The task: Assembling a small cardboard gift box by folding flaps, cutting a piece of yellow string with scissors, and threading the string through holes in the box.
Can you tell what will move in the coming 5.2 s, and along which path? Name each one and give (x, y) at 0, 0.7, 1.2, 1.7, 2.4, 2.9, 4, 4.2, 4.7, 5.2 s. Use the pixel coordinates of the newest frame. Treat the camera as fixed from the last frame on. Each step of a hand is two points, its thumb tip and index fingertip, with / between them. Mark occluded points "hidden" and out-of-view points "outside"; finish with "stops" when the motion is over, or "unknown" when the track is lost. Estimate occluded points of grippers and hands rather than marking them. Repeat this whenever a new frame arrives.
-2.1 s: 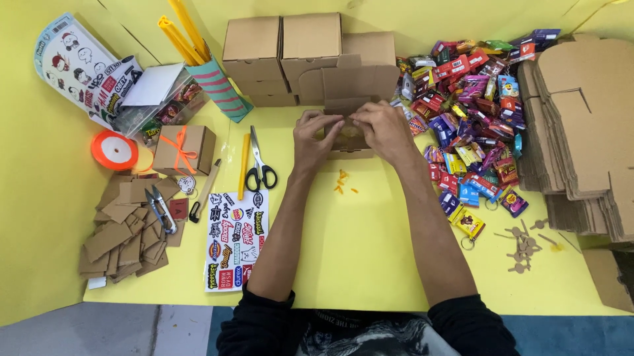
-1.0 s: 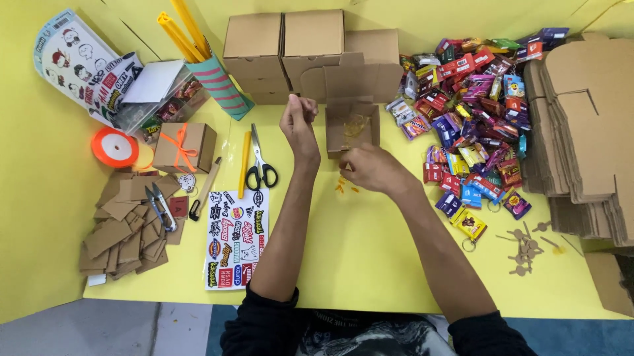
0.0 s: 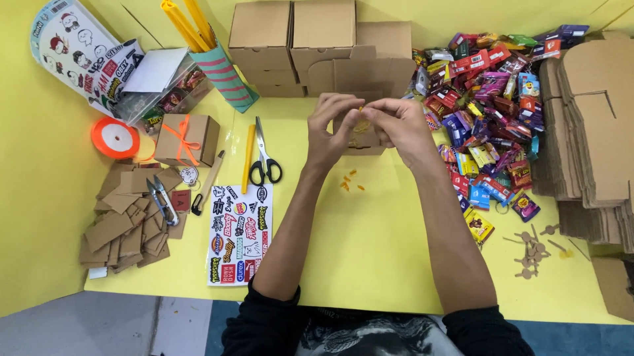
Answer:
small folded yellow paper strip: (361, 109) (355, 101) (358, 99) (366, 90) (359, 105) (352, 116) (348, 117) (347, 112) (353, 107) (354, 106)
left hand: (357, 108)/(362, 102) (353, 103)/(349, 91) (357, 108)/(360, 83) (357, 103)/(364, 104) (350, 109)/(353, 112) (350, 119)/(356, 121) (348, 106)/(347, 115) (352, 106)/(347, 112) (350, 108)/(347, 113) (347, 108)/(352, 103)
right hand: (365, 111)/(361, 111) (358, 100)/(356, 91) (364, 96)/(362, 97) (381, 87)/(378, 81) (371, 95)/(366, 98) (355, 115)/(351, 108) (350, 121)/(347, 118) (340, 122)/(339, 108) (357, 107)/(351, 106) (362, 109)/(357, 109)

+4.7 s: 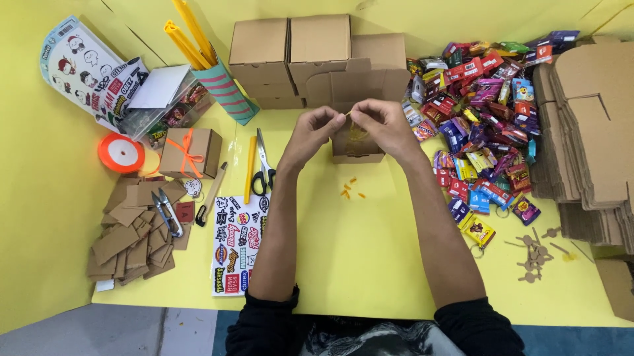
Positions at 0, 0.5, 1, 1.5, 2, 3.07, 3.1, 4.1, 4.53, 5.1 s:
left hand: (346, 116)/(343, 121) (342, 116)/(348, 111) (341, 116)/(346, 119) (346, 117)/(350, 119) (344, 122)/(353, 116) (341, 119)/(340, 106) (340, 120)/(340, 106) (337, 122)/(336, 101) (340, 126)/(339, 97) (338, 116)/(347, 120)
right hand: (353, 115)/(347, 114) (358, 116)/(352, 116) (366, 117)/(361, 114) (349, 118)/(347, 116) (348, 119)/(348, 103) (351, 115)/(347, 116) (352, 113)/(348, 115) (359, 115)/(346, 109) (343, 123)/(338, 120) (364, 104)/(361, 104)

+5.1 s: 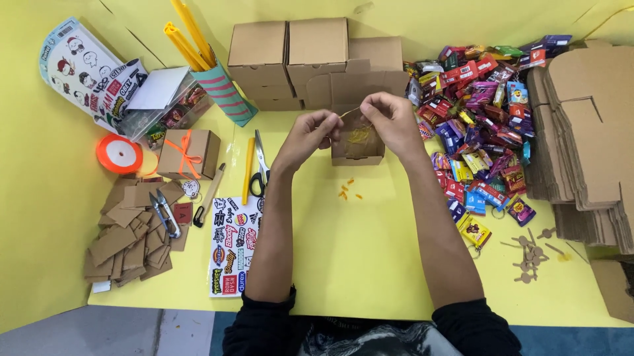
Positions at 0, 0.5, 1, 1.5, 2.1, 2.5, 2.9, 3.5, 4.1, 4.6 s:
small folded yellow paper strip: (350, 112) (343, 121) (342, 123) (350, 114) (342, 121) (349, 122) (349, 121) (345, 120) (353, 112) (343, 116)
left hand: (336, 117)/(345, 122) (340, 122)/(345, 125) (342, 123)/(343, 124) (341, 130)/(342, 114) (344, 122)/(341, 109) (344, 124)/(343, 107) (343, 126)/(344, 105) (346, 123)/(344, 105) (348, 117)/(351, 117) (345, 116)/(349, 122)
right hand: (362, 106)/(358, 106) (346, 117)/(340, 117) (342, 121)/(340, 118) (358, 108)/(353, 110) (342, 118)/(340, 115) (351, 111)/(349, 106) (351, 113)/(347, 117) (344, 117)/(343, 114) (359, 106)/(357, 107) (344, 115)/(343, 109)

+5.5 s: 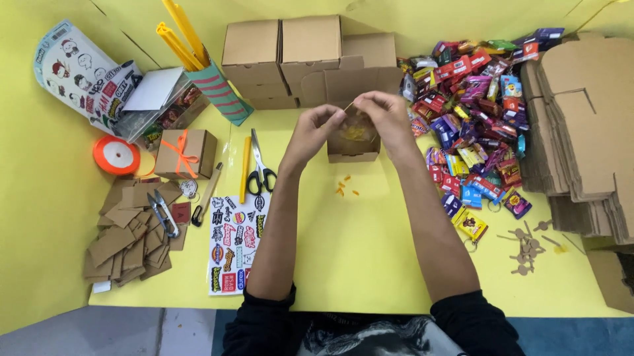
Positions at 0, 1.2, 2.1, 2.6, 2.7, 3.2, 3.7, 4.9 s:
right hand: (357, 101)/(352, 101) (339, 113)/(336, 109) (354, 105)/(346, 105) (358, 103)/(352, 97) (356, 102)/(351, 91) (354, 105)/(350, 99) (349, 110)/(343, 107) (352, 107)/(346, 107)

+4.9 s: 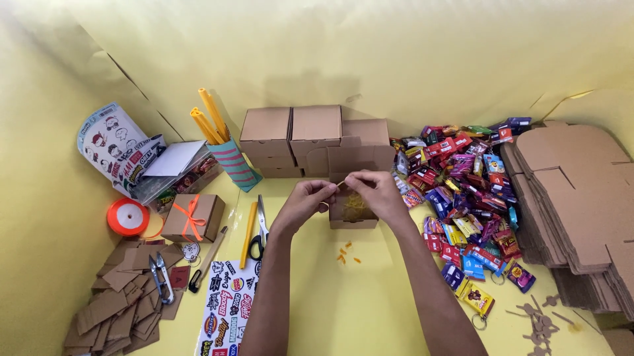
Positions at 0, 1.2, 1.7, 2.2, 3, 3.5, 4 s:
right hand: (347, 179)/(342, 179) (341, 184)/(339, 173) (337, 190)/(334, 184) (352, 177)/(347, 177) (338, 187)/(333, 187) (346, 179)/(340, 181) (352, 171)/(350, 170)

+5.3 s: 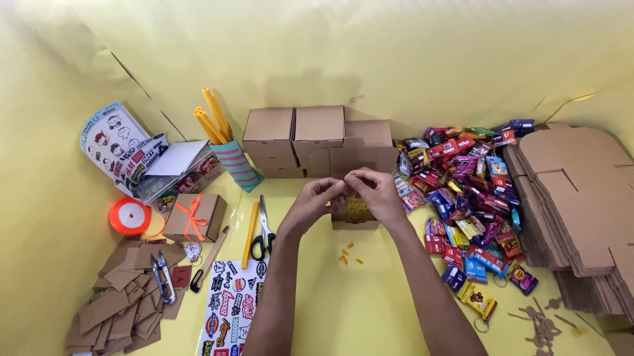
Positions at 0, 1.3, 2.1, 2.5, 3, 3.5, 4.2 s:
left hand: (344, 186)/(349, 187) (338, 180)/(339, 176) (336, 181)/(336, 174) (333, 182)/(331, 173) (339, 185)/(337, 175) (338, 185)/(336, 174) (348, 182)/(350, 173)
right hand: (346, 174)/(344, 176) (344, 172)/(344, 168) (358, 170)/(355, 171) (347, 189)/(344, 167) (346, 179)/(341, 179) stops

